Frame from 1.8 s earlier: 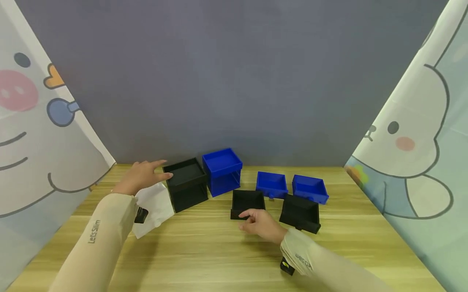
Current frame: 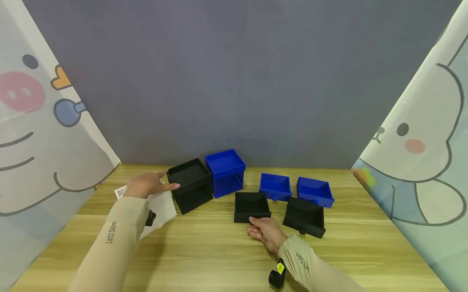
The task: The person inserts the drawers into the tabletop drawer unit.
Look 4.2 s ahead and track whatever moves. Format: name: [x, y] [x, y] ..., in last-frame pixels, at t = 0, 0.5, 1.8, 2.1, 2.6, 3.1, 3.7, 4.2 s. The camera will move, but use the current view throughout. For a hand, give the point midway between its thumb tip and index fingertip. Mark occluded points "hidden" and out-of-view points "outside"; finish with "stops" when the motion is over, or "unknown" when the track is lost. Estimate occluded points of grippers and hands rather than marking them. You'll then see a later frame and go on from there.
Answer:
black plastic drawer: [252, 207] [242, 210] [211, 204] [208, 204] [204, 205] [201, 207] stops
right hand: [248, 225] [242, 229] [211, 222] [208, 221] [204, 223] stops

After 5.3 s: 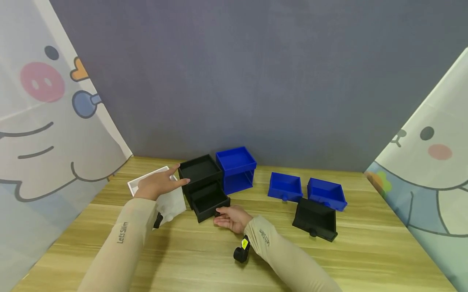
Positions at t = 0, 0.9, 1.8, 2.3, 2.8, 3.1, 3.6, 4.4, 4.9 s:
black plastic drawer: [210, 202] [208, 198] [206, 195] stops
right hand: [213, 217] [209, 209] [209, 206] [207, 202] [207, 201] [220, 208] [266, 222] [307, 246] [310, 240]

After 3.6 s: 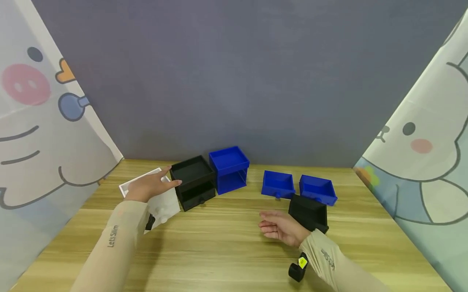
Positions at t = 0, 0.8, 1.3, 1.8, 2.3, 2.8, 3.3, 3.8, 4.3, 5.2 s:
black plastic drawer: [309, 213] [309, 213] [307, 213] [307, 211] [303, 210] [277, 205] [260, 203] [245, 205] [222, 206] [206, 201]
right hand: [260, 219] [301, 241] [303, 235] [302, 231] [303, 227] [279, 224] [262, 225] [247, 228] [225, 228] [207, 222]

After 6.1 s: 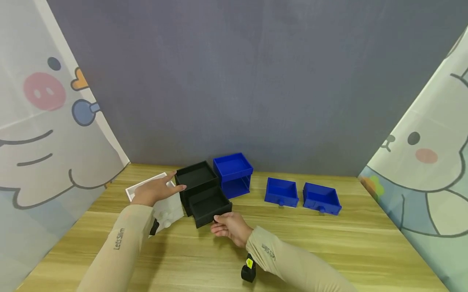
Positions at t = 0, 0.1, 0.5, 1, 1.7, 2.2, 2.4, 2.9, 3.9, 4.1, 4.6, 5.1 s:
black plastic drawer: [210, 206] [209, 207] [207, 206] [208, 203] [207, 201] [207, 201] [207, 201] [207, 200] [203, 197] stops
right hand: [209, 224] [209, 225] [208, 223] [207, 221] [205, 217] [210, 216] [208, 216] [208, 213] [204, 209] [204, 208] [202, 206] [201, 205]

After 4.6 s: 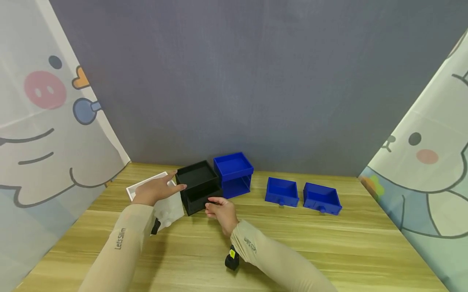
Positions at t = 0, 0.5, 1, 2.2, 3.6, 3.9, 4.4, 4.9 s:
left hand: [177, 181] [176, 181] [176, 181] [177, 181] [191, 166] [211, 164] [218, 167] [218, 167]
right hand: [203, 206] [201, 204] [200, 202] [198, 199] [279, 207] [288, 208] [285, 210] [284, 203]

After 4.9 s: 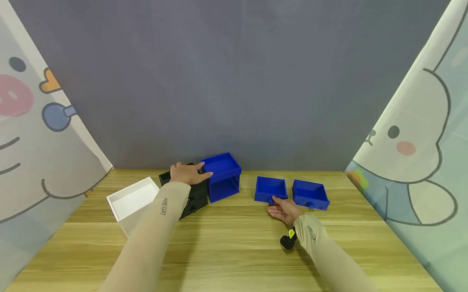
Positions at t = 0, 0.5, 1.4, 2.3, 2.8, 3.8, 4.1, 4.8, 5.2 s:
blue plastic drawer: [271, 190] [272, 191] [271, 202] [247, 207] [237, 203] [231, 201] [230, 200] [229, 197] [228, 196]
right hand: [273, 202] [270, 204] [275, 218] [251, 224] [241, 218] [233, 213] [233, 211] stops

